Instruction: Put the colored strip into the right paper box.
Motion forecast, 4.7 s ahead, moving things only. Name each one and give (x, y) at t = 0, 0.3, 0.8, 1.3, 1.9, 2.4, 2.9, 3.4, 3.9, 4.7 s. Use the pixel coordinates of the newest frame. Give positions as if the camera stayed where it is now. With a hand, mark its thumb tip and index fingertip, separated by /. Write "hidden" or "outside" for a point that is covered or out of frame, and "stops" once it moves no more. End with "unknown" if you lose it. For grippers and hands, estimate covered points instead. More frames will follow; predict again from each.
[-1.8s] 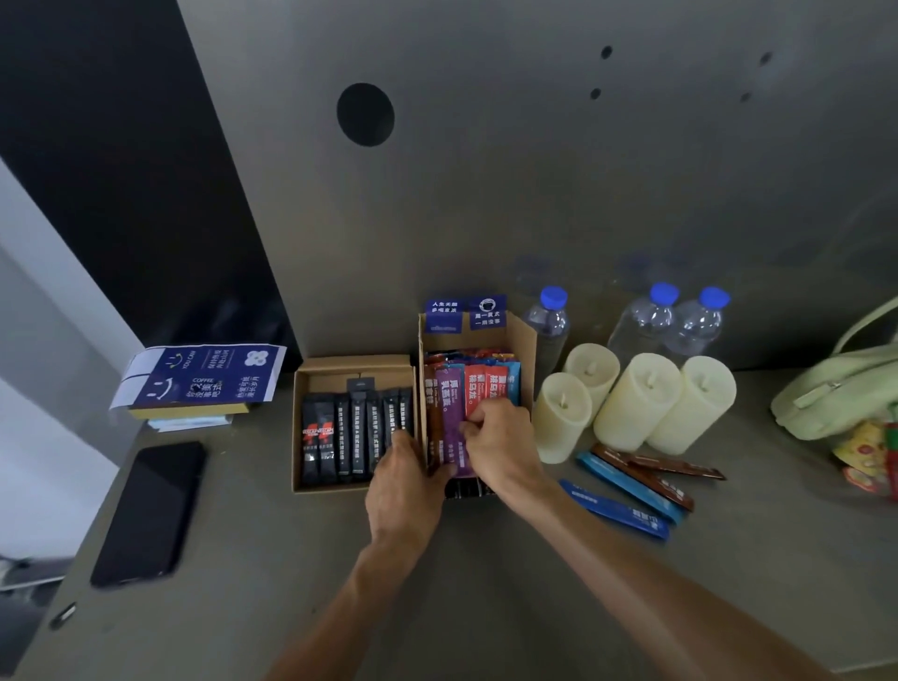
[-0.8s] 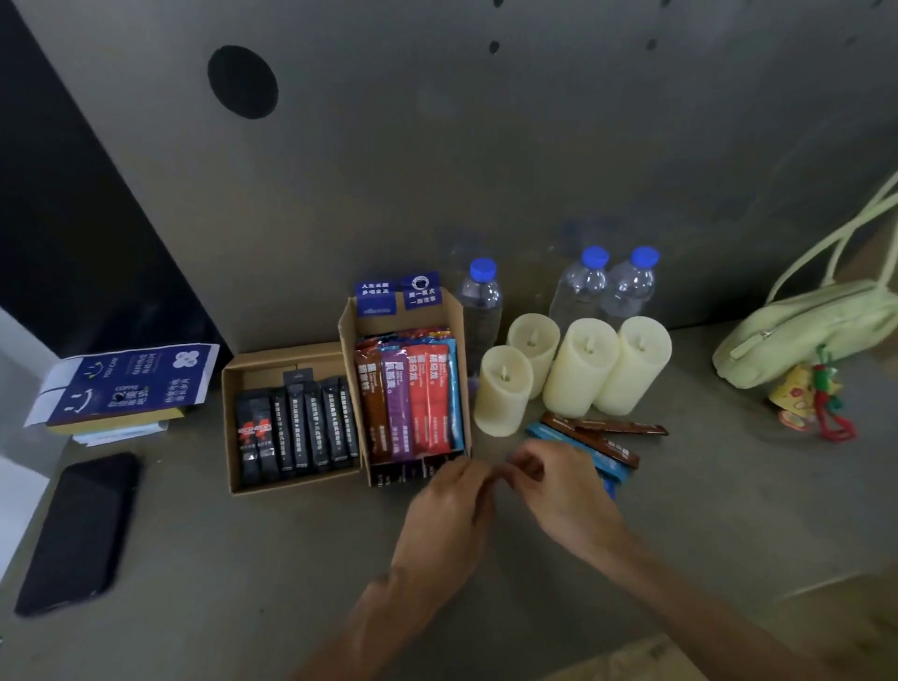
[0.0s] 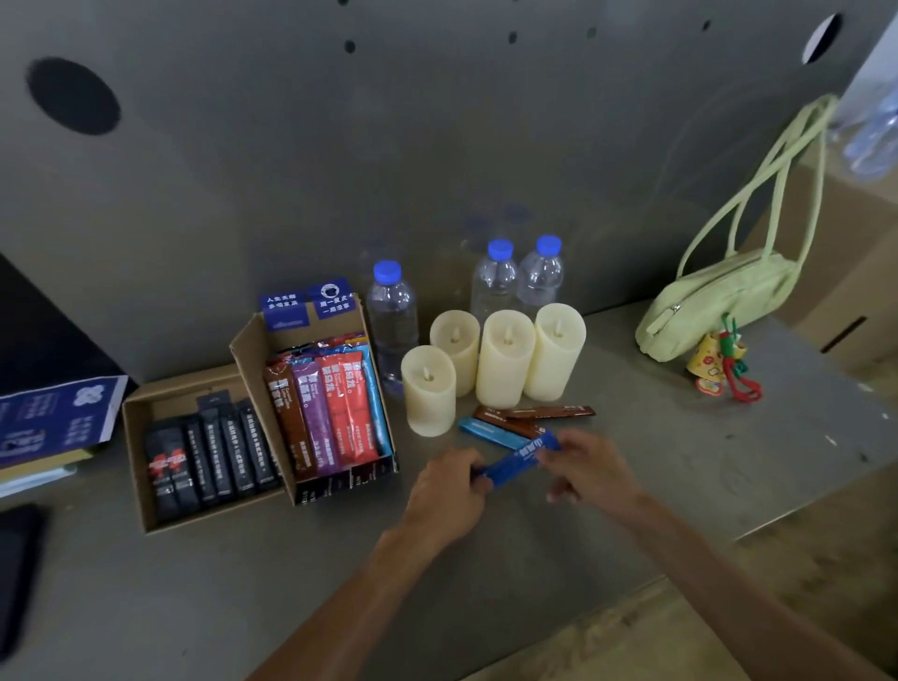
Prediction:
dark blue stick packet: (516, 462) (501, 448) (368, 447) (291, 437) (287, 429) stops
light blue stick packet: (494, 435) (494, 435) (494, 435) (494, 435) (494, 435) (494, 435) (494, 435) (505, 451) (454, 448) (337, 407)
left hand: (489, 474)/(490, 470) (485, 474)/(489, 468) (360, 478)/(367, 475) (267, 458)/(269, 444) (271, 459)/(268, 452) (422, 491)/(436, 474) (491, 474)/(496, 422) (492, 476)/(493, 433) (451, 472)/(452, 470) (340, 430)/(329, 420)
right hand: (538, 454)/(539, 459) (515, 413)/(511, 422) (376, 456)/(380, 469) (304, 437)/(302, 446) (298, 432)/(307, 435) (466, 462)/(467, 469) (571, 461)/(565, 473) (544, 466)/(553, 466) (461, 416)/(459, 418) (372, 429)/(387, 424)

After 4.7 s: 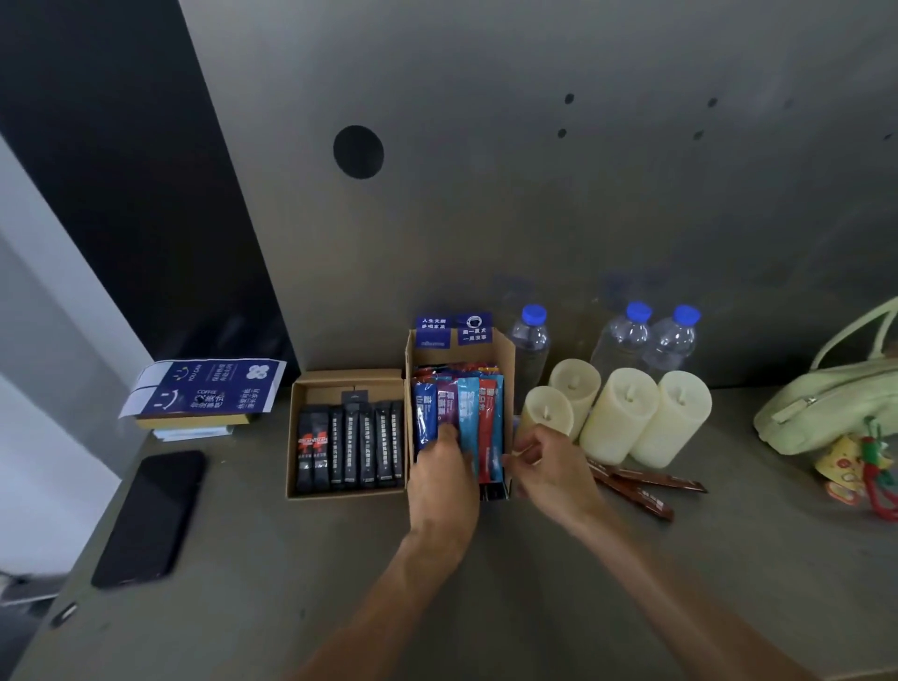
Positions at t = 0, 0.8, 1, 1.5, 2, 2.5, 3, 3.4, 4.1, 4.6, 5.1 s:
brown stick packet: (631, 491) (631, 491) (631, 491) (631, 491) (631, 491) (638, 513) (638, 474) (530, 433) (490, 426) (489, 426) (493, 414)
left hand: (468, 447)/(457, 435) (471, 473)/(467, 406) (470, 474)/(466, 406) (510, 471)/(507, 451) (597, 504)/(609, 452) (598, 511)/(606, 477) (616, 496)/(620, 487) (515, 465)/(526, 464) (496, 450)/(484, 437) (489, 460)/(488, 446) (602, 504)/(616, 481)
right hand: (500, 453)/(513, 451) (507, 453)/(509, 460) (506, 453)/(509, 460) (552, 465)/(551, 477) (688, 509)/(679, 517) (662, 527)/(669, 529) (652, 459)/(659, 445) (556, 429)/(558, 420) (515, 457)/(513, 460) (516, 460)/(514, 464) (654, 507)/(644, 516)

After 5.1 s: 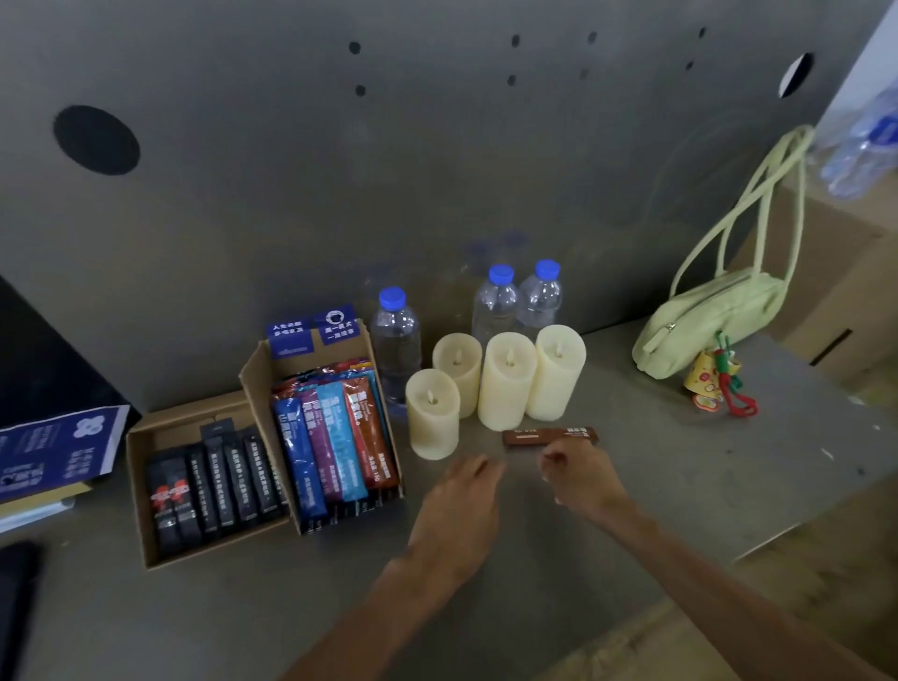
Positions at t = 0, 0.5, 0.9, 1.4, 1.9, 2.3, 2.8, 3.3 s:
brown stick packet: (549, 437) (562, 441) (558, 436) (428, 453) (321, 456) (306, 459) stops
left hand: (490, 479)/(503, 451) (536, 489)/(535, 438) (535, 455)/(526, 425) (416, 494)/(424, 487) (270, 492)/(276, 474) (272, 501)/(275, 477) (314, 491)/(279, 470) (285, 481)/(254, 471)
right hand: (546, 463)/(538, 475) (595, 437)/(601, 450) (587, 427)/(593, 424) (428, 462)/(427, 461) (329, 455)/(333, 439) (316, 452)/(320, 437) (321, 447)/(326, 442) (329, 455)/(336, 453)

